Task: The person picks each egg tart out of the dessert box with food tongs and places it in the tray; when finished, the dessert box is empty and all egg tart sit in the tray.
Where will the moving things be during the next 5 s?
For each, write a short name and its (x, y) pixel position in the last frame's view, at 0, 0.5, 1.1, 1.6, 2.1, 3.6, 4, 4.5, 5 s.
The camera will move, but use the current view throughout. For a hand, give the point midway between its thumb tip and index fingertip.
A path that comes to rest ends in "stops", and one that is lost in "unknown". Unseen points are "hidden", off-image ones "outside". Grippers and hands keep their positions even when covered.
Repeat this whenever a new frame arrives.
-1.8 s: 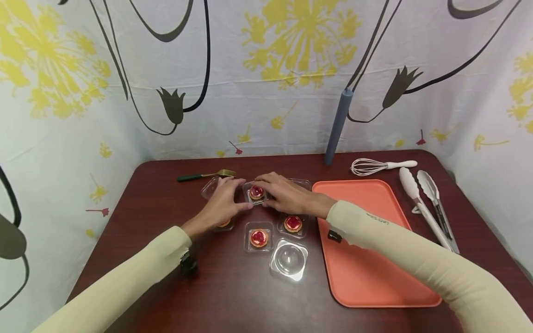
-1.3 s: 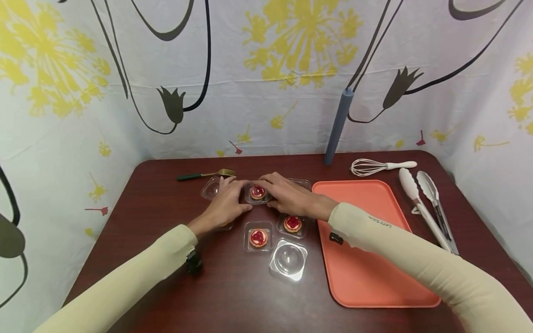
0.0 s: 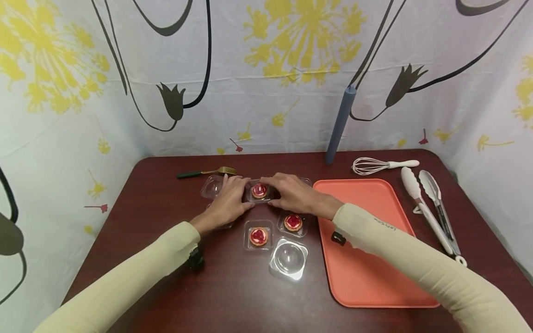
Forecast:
clear plastic dome lid: (259, 189) (259, 189) (259, 189) (260, 188) (257, 176) (262, 161) (263, 164) (264, 168) (263, 171)
left hand: (257, 192) (257, 191) (257, 190) (259, 192) (258, 183) (256, 158) (257, 161) (257, 166) (257, 169)
right hand: (269, 191) (269, 190) (269, 191) (270, 186) (269, 176) (277, 152) (278, 157) (278, 162) (277, 166)

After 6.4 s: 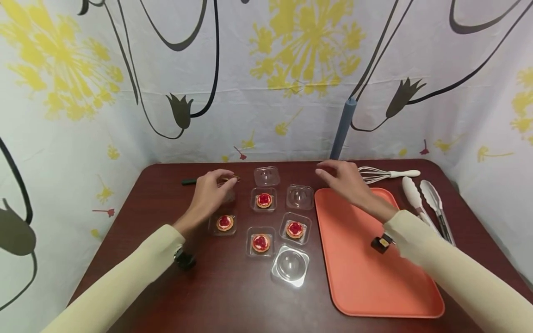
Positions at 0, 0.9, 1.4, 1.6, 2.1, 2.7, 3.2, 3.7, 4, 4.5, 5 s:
white and steel food tongs: (431, 213) (431, 213) (431, 213) (431, 213) (433, 217) (435, 215) (415, 202) (374, 198) (346, 201) (307, 204) (286, 208)
left hand: (239, 177) (220, 214) (220, 221) (221, 221) (223, 219) (226, 221) stops
right hand: (321, 168) (407, 180) (442, 197) (446, 205) (443, 216) (443, 223) (427, 211) (386, 208) (359, 211) (322, 208) (304, 211)

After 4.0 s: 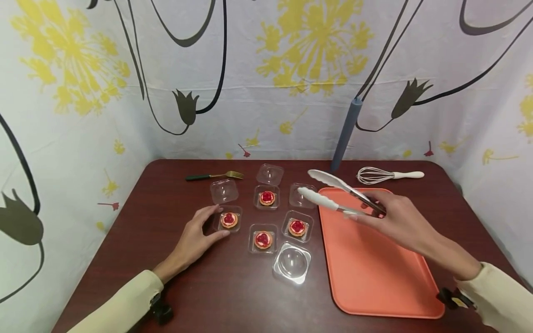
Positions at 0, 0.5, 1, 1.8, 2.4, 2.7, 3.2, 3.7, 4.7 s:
white and steel food tongs: (351, 201) (311, 202) (290, 206) (273, 209) (264, 208) (260, 208) (257, 207) (253, 208) (252, 207)
right hand: (362, 211) (325, 207) (307, 209) (289, 212) (282, 215) (281, 214) (274, 215) (270, 214) (267, 216)

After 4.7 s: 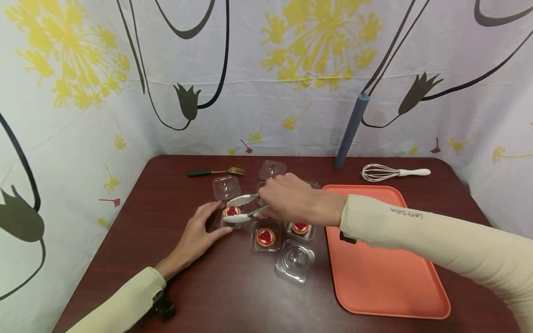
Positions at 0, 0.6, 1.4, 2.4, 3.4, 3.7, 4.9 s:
white and steel food tongs: (254, 206) (260, 206) (289, 206) (354, 186) (377, 200) stops
egg tart with red topping: (232, 213) (232, 212) (254, 210) (314, 181) (343, 194) stops
right hand: (270, 215) (279, 215) (309, 216) (370, 196) (396, 213) (394, 213) (391, 208)

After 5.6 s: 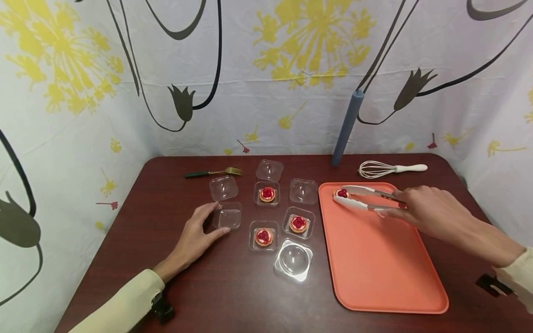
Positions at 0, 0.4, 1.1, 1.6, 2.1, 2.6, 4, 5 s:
white and steel food tongs: (376, 200) (377, 202) (373, 199) (358, 206) (327, 218) (305, 228) (292, 229) (327, 210)
egg tart with red topping: (263, 238) (263, 238) (263, 238) (263, 238) (263, 238) (263, 238) (265, 236) (290, 212)
left hand: (229, 216) (229, 216) (226, 211) (249, 235) (261, 238) (264, 236) stops
right hand: (392, 212) (392, 211) (388, 208) (375, 220) (344, 225) (330, 238) (315, 238) (342, 220)

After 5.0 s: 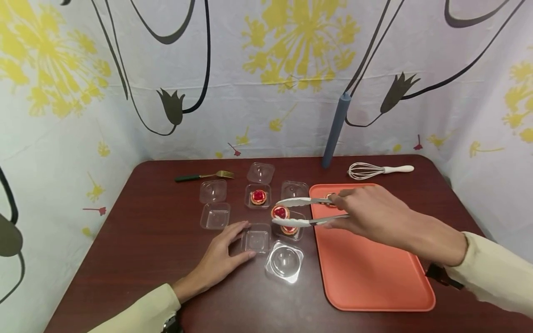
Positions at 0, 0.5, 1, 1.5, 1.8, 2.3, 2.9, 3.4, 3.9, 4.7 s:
white and steel food tongs: (316, 211) (349, 209) (369, 218) (379, 231) (381, 232) (378, 228) (365, 215) (344, 201) (318, 193) (298, 189)
egg tart with red topping: (281, 214) (309, 206) (328, 212) (337, 223) (339, 226) stops
left hand: (257, 237) (257, 238) (256, 237) (256, 237) (256, 237) (257, 237) (249, 237) (240, 215) (251, 197) (259, 190)
right hand: (332, 220) (366, 219) (385, 225) (393, 239) (396, 241) (393, 237) (383, 222) (358, 210) (335, 198) (315, 198)

